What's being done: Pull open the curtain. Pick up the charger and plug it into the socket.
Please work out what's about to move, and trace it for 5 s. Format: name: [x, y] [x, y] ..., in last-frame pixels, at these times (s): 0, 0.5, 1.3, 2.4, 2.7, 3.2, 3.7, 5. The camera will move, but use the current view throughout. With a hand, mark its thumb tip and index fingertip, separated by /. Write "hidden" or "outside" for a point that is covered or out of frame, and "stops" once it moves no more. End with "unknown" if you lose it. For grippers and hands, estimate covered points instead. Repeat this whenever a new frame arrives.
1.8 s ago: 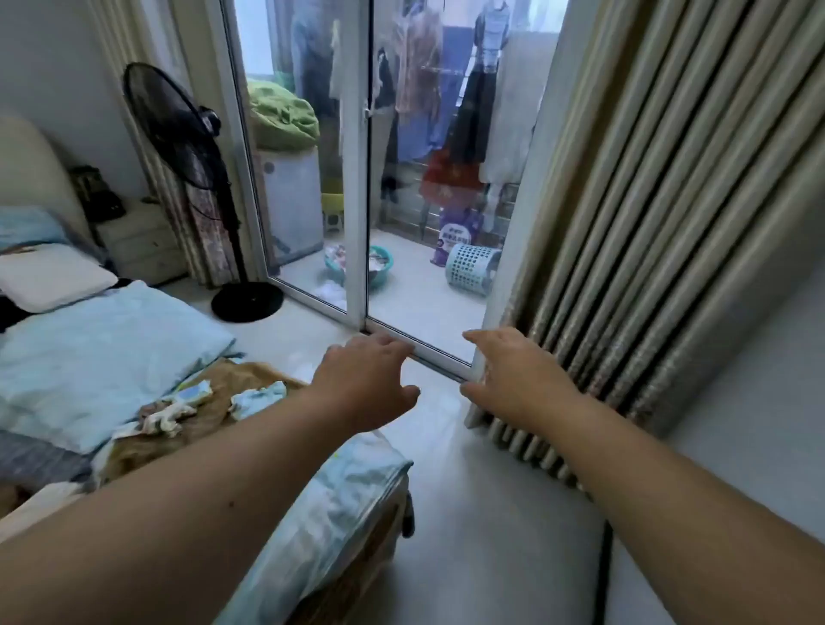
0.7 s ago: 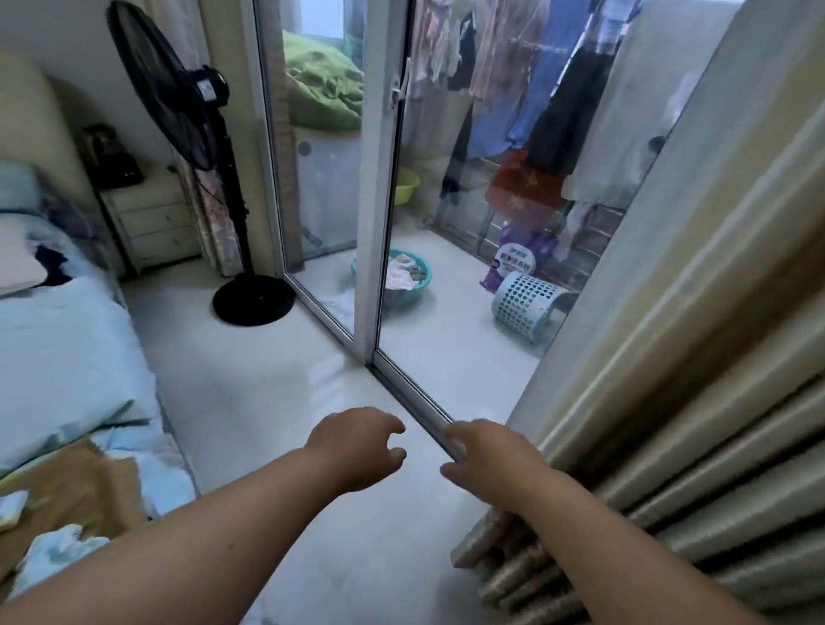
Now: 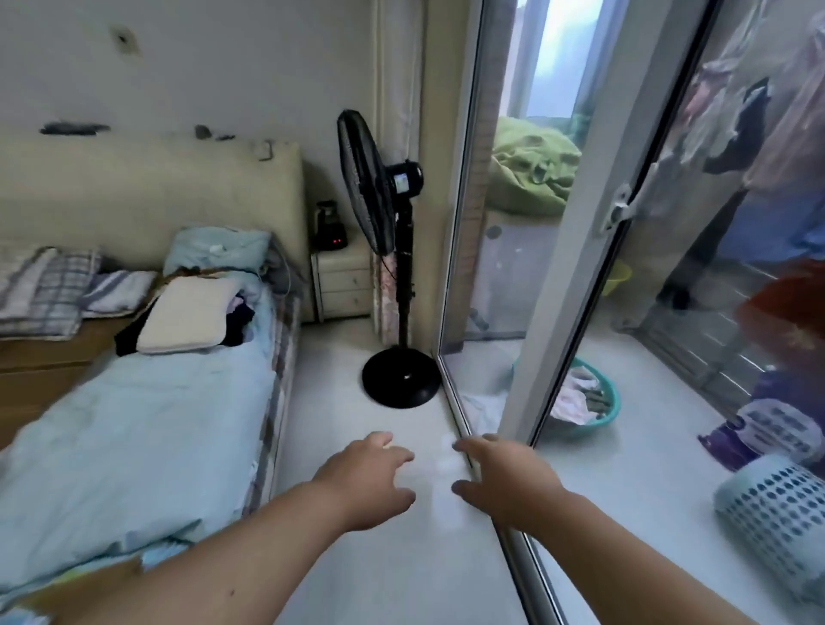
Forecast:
white charger plug: [217, 249] [217, 249] [217, 249] [217, 249] [217, 249] [220, 256] [191, 194] [205, 118]
white charging cable: hidden [261, 269] [261, 269] [261, 269] [261, 269] [261, 269] [227, 233] [136, 118]
left hand: [411, 491]/[412, 447] [341, 341]/[340, 323] [260, 225]/[256, 227] [222, 205]/[215, 205] [212, 215]/[197, 215] [222, 243]/[207, 247] [201, 205]/[186, 209] [154, 131]/[157, 127]
right hand: [450, 481]/[450, 438] [358, 342]/[356, 325] [270, 227]/[270, 226] [221, 200]/[214, 198] [209, 212]/[196, 212] [225, 254]/[213, 258] [201, 198]/[186, 195] [195, 112]/[199, 120]

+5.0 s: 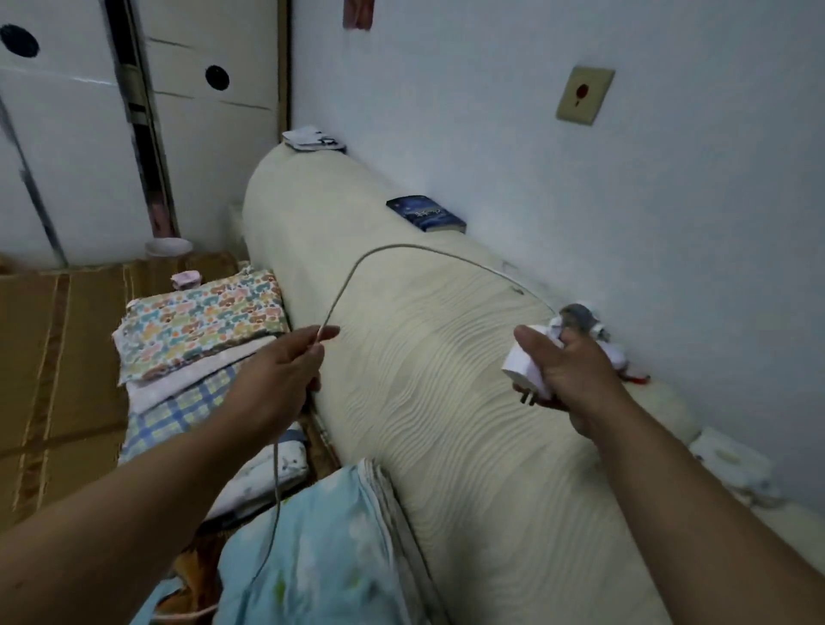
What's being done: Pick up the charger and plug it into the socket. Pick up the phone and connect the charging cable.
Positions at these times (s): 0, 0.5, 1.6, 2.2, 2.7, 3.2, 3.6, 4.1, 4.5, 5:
white charger plug: [530, 361] [664, 417] [677, 449] [662, 458] [654, 460] [653, 456] [671, 461] [671, 461] [671, 461] hidden
white charging cable: [355, 267] [497, 298] [516, 335] [511, 340] [516, 344] [510, 346] [522, 335] [404, 426] [378, 382] [338, 505]
left hand: [314, 337]/[341, 328] [457, 355]/[473, 338] [518, 408]/[530, 393] [518, 412]/[528, 398] [529, 415]/[542, 405] [523, 416]/[534, 404] [502, 402]/[510, 425] [378, 457]/[388, 457] [255, 483]/[264, 484] [224, 536]/[267, 513]
right hand: [512, 328]/[516, 343] [664, 415]/[670, 400] [673, 451]/[680, 431] [657, 459]/[663, 432] [650, 460]/[656, 436] [654, 464]/[656, 437] [530, 414]/[494, 371] [445, 425]/[437, 425] [461, 435]/[454, 437] [393, 367]/[373, 335]

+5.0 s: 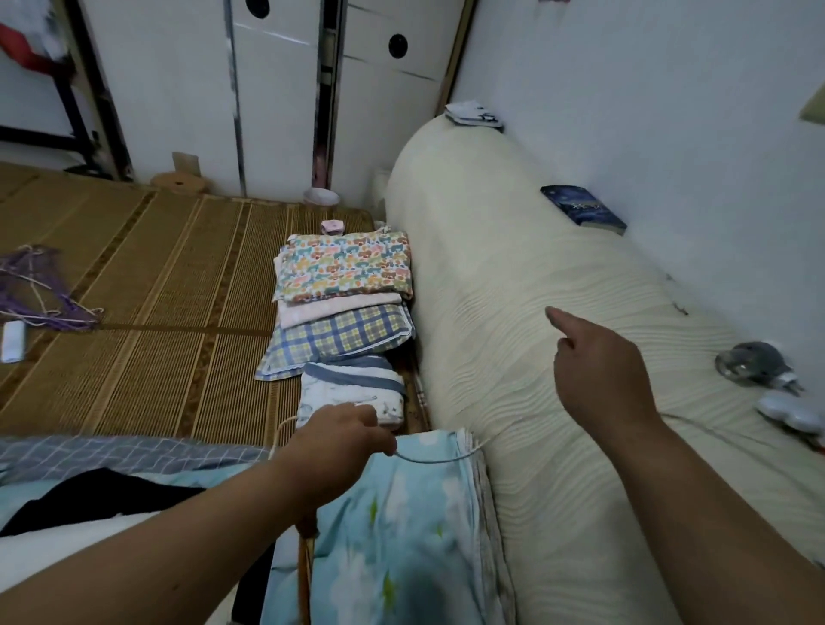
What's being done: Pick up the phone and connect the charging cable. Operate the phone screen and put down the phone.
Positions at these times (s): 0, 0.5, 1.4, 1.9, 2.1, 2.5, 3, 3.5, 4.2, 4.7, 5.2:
white charging cable: [458, 456] [470, 581] [422, 602] [401, 611] [399, 588] [407, 547] [417, 541] [435, 549] [432, 553] [428, 568] [412, 572]
smartphone: [254, 586] [254, 586] [257, 543] [268, 533] [301, 477] [331, 386] [362, 386] [367, 382] [382, 391] [426, 419] [423, 414]
left hand: [372, 441]/[406, 437] [423, 549]/[421, 549] [268, 566]/[258, 545] [263, 538]/[258, 547] [296, 483]/[297, 486] [320, 393]/[333, 392] [348, 389]/[363, 389] [350, 387]/[363, 385] [359, 386]/[370, 375] [390, 388]/[419, 389] [381, 386]/[412, 383]
right hand: [561, 345]/[545, 309] [375, 438]/[376, 454] [380, 486]/[365, 497] [367, 502]/[356, 510] [369, 473]/[357, 487] [384, 446]/[374, 467] [401, 424]/[389, 450] [404, 428]/[399, 455] [407, 453]/[399, 481] [449, 421]/[426, 404] [446, 424]/[433, 405]

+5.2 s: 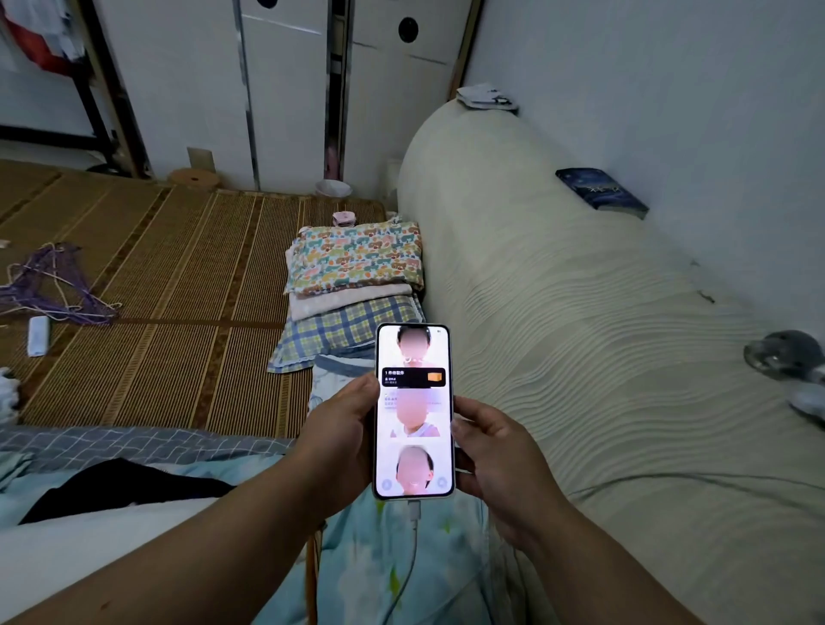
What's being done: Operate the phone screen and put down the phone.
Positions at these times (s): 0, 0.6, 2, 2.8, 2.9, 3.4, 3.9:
white charging cable: [409, 573] [404, 578] [398, 596] [396, 614] [396, 616] outside outside
smartphone: [414, 411] [409, 414] [407, 422] [407, 431] [408, 432] [412, 471] [412, 516]
left hand: [379, 380]/[411, 377] [377, 384]/[408, 376] [374, 391]/[409, 386] [373, 399]/[406, 392] [374, 399]/[406, 395] [393, 437]/[417, 444] [406, 532]/[415, 502]
right hand: [447, 420]/[434, 399] [442, 425]/[430, 403] [438, 430]/[425, 418] [435, 439]/[423, 416] [435, 440]/[424, 419] [439, 478]/[429, 455] [420, 534]/[415, 527]

